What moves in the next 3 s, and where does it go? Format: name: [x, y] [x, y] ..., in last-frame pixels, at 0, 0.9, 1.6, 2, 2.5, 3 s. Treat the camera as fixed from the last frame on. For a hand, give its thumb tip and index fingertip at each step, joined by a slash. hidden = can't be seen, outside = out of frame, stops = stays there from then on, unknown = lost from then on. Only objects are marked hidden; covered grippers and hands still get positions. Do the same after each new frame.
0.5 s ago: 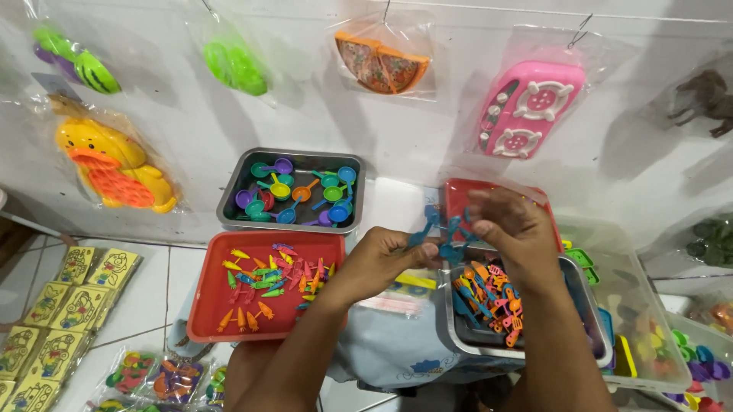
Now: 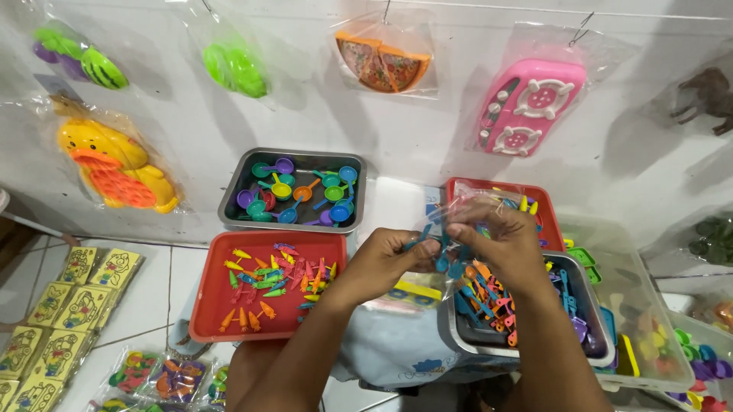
clear plastic bag: [460, 231] [466, 234] [481, 208] [475, 217] [472, 222] [461, 227]
bunch of blue toy utensils: [443, 244] [452, 257] [446, 234] [444, 245] [436, 247] [429, 252]
left hand: [432, 244]/[439, 260] [438, 278]/[444, 265] [431, 263]/[438, 257] [425, 271]/[435, 264] [435, 268]/[434, 262] [430, 276]/[430, 270]
right hand: [446, 229]/[450, 218] [478, 219]/[478, 212] [481, 217]/[479, 203] [454, 238]/[450, 221] [443, 241]/[441, 228] [444, 245]/[443, 226]

